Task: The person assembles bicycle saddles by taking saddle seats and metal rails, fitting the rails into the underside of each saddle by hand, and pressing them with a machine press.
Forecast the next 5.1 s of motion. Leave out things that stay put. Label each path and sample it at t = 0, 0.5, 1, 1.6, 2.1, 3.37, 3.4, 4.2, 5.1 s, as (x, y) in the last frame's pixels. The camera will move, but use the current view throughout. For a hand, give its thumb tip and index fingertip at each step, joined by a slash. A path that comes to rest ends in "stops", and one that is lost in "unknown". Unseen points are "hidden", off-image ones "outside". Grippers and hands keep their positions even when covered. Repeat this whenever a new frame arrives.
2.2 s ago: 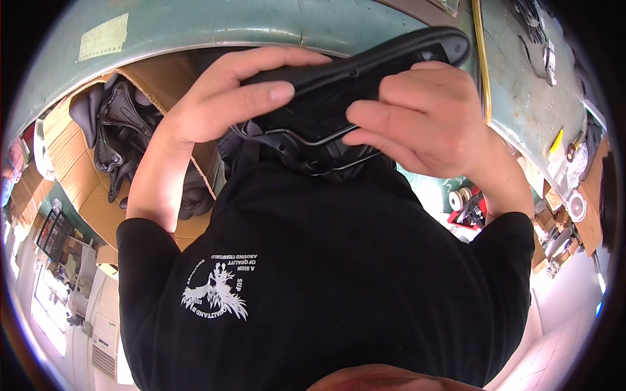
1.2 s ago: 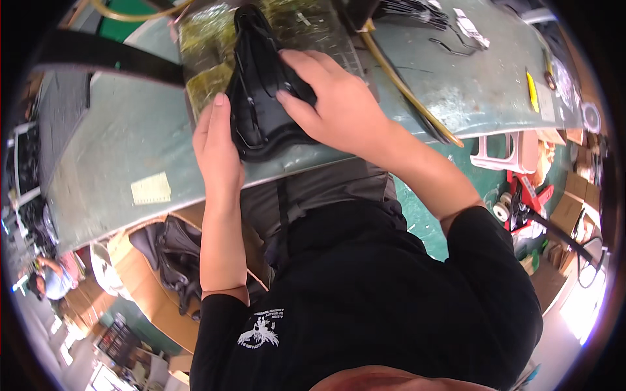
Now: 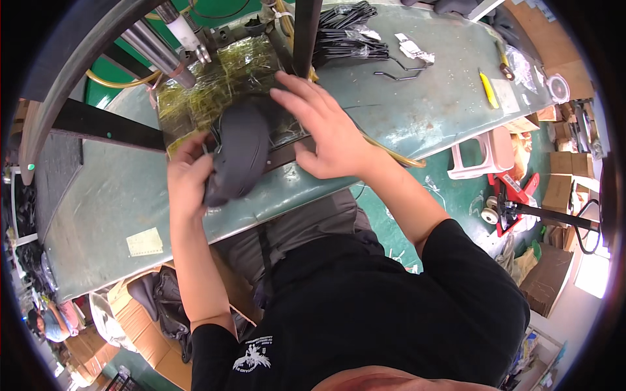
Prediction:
black bicycle saddle: (240, 147) outside hidden hidden hidden hidden hidden hidden hidden
black bicycle saddle: hidden hidden hidden (172, 316) (180, 313) (260, 191) (261, 193) (290, 233) (282, 236)
black metal saddle rail: (401, 71) (401, 71) (397, 82) (392, 94) (391, 96) (281, 211) (281, 214) (293, 252) (275, 248)
left hand: (206, 149)/(202, 130) (251, 185)/(249, 167) (188, 310)/(177, 301) (184, 317)/(194, 309) (177, 320)/(180, 314) (228, 199)/(203, 180) (233, 202)/(210, 184) (268, 249)/(261, 223) (257, 238)/(259, 215)
right hand: (293, 140)/(277, 90) outside (417, 80)/(412, 65) (406, 89)/(410, 76) (427, 113)/(414, 90) (302, 188)/(290, 177) (299, 186)/(290, 181) (325, 232)/(319, 223) (282, 240)/(277, 223)

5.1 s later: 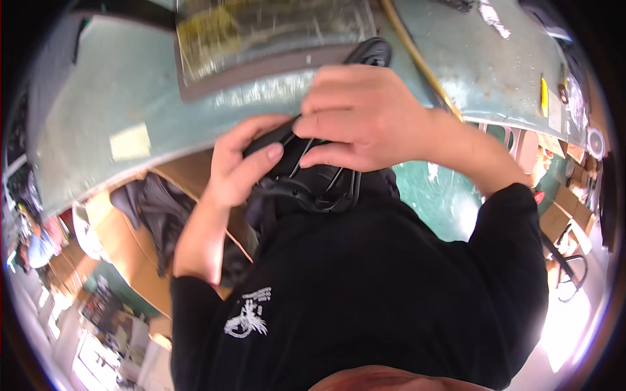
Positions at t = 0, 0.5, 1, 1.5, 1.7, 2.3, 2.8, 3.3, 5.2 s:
black bicycle saddle: (318, 152) outside outside (311, 46) (380, 48) hidden hidden hidden hidden
black metal saddle rail: (321, 168) outside outside hidden hidden hidden hidden hidden hidden
bundle of black metal rails: outside outside outside outside outside outside outside outside (451, 11)
left hand: (278, 147)/(285, 118) outside/(254, 0) outside (268, 34)/(277, 21) (292, 14)/(327, 6) (255, 83)/(263, 63) (146, 172)/(147, 158) (162, 211)/(161, 201) (160, 207)/(162, 203)
right hand: (315, 157)/(317, 132) outside outside (380, 44)/outside (398, 57)/(437, 17) outside outside outside (446, 31)/(463, 9)

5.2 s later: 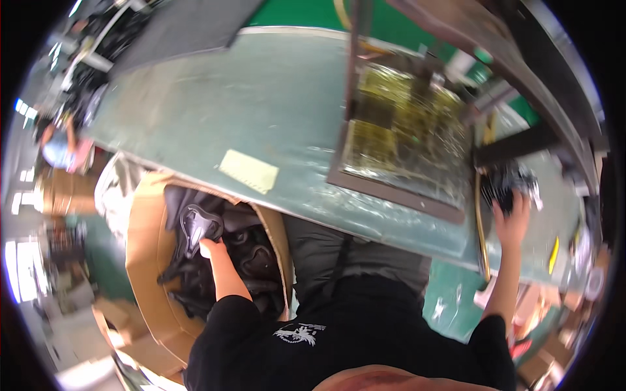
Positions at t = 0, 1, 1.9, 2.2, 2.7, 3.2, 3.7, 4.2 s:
black bicycle saddle: (200, 227) (364, 193) (344, 184) (344, 181) (344, 184) (341, 181) (388, 240) (369, 259)
bundle of black metal rails: (506, 188) (506, 221) (494, 212) (494, 212) (494, 212) (494, 212) (496, 215) (500, 221)
clear plastic wrap strip: hidden (510, 235) (497, 330) hidden hidden hidden hidden hidden
crumpled white wrapping scraps: (534, 190) (534, 190) (534, 190) (534, 190) (523, 191) (532, 236) (504, 277) (453, 328)
left hand: (199, 234)/(202, 232) (349, 173)/(353, 157) (322, 173)/(310, 151) (325, 171)/(316, 157) (323, 179)/(310, 156) (320, 177)/(307, 155) (368, 225)/(371, 208) (335, 240)/(338, 235)
right hand: (498, 203)/(514, 187) (517, 228)/(524, 220) (508, 322)/(509, 321) (527, 225)/(529, 220) (526, 184)/(527, 179) (527, 244)/(529, 242) (517, 243)/(520, 227) (509, 217)/(510, 200)

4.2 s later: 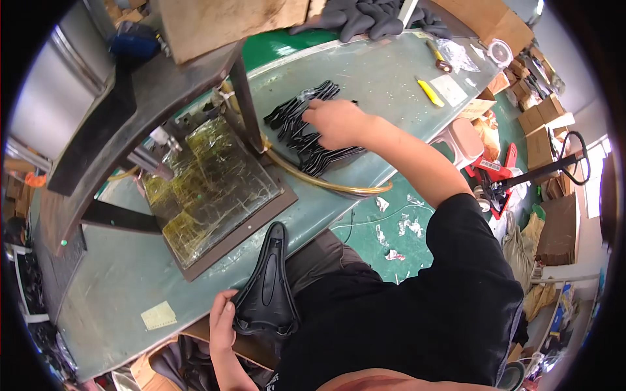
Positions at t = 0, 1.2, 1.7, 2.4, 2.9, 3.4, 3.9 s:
black bicycle saddle: (268, 288) (274, 282) (274, 283) (273, 284) (262, 272) (200, 193) (200, 184)
black metal saddle rail: (318, 137) (296, 281) (299, 296) (289, 294) (274, 284) (195, 183) (195, 171)
left hand: (227, 304)/(234, 296) (250, 304)/(254, 273) unknown
right hand: (328, 136)/(315, 125) (295, 270)/(287, 264) (314, 287)/(294, 280) (286, 290)/(279, 283) (267, 283)/(259, 274) (215, 196)/(203, 163) (201, 187)/(206, 147)

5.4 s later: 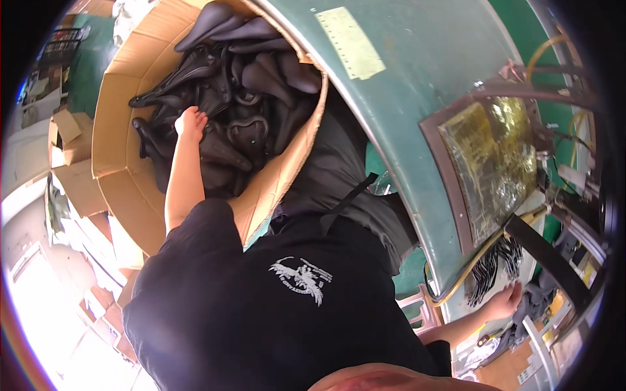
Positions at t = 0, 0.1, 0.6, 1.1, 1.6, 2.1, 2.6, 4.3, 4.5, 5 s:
black bicycle saddle: (156, 145) (153, 147) (171, 121) (169, 129) (336, 178) (467, 260) (447, 283) (513, 241) (524, 223) (529, 218)
black metal saddle rail: hidden hidden hidden (497, 274) (496, 276) (470, 280) (422, 280) (509, 199) (521, 185) (528, 183)
left hand: (194, 107)/(196, 107) (172, 129)/(166, 136) (189, 122)/(191, 129) (208, 98)/(206, 87) (322, 143)/(352, 111) (447, 198)/(472, 187) (422, 239)/(433, 224) (500, 191)/(496, 175) (506, 185)/(496, 172) (511, 177)/(517, 166)
right hand: (512, 287)/(519, 282) (496, 297)/(504, 291) (483, 302)/(494, 293) (488, 284)/(504, 271) (481, 286)/(494, 281) (462, 293)/(475, 282) (428, 279)/(436, 272) (489, 214)/(516, 214) (501, 200)/(523, 198) (513, 190)/(529, 200)

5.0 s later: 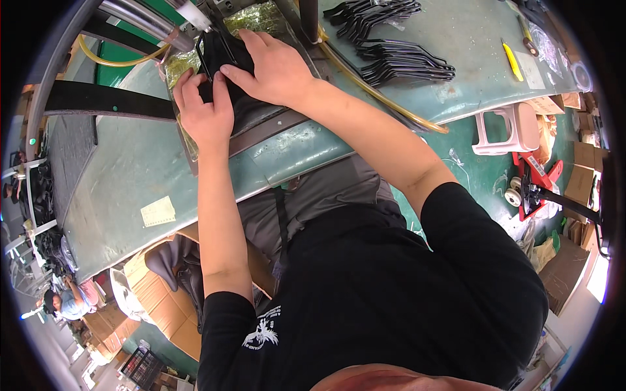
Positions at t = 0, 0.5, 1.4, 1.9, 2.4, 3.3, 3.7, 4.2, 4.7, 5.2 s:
black bicycle saddle: (223, 61) (236, 87) hidden hidden hidden hidden hidden hidden hidden hidden
black metal saddle rail: (217, 51) (229, 70) hidden hidden hidden hidden hidden hidden hidden hidden
black bicycle saddle: hidden hidden hidden (199, 276) (199, 270) (221, 174) (284, 201) (295, 211) (296, 210) (292, 216)
black metal saddle rail: hidden hidden hidden hidden (411, 52) (374, 82) (301, 213) (318, 225) (317, 223) (306, 235)
left hand: (218, 75)/(203, 76) (214, 99)/(198, 89) (195, 257)/(196, 253) (204, 241)/(209, 249) (191, 266)/(193, 265) (214, 202)/(199, 194) (253, 212)/(248, 190) (261, 226)/(276, 193) (262, 234)/(278, 188) (269, 231)/(288, 189)
right hand: (226, 72)/(245, 33) (254, 66)/(252, 41) outside (445, 62)/(423, 31) (447, 74)/(423, 43) (386, 99)/(373, 59) (308, 192)/(289, 183) (323, 210)/(310, 201) (325, 213)/(310, 204) (312, 229)/(296, 219)

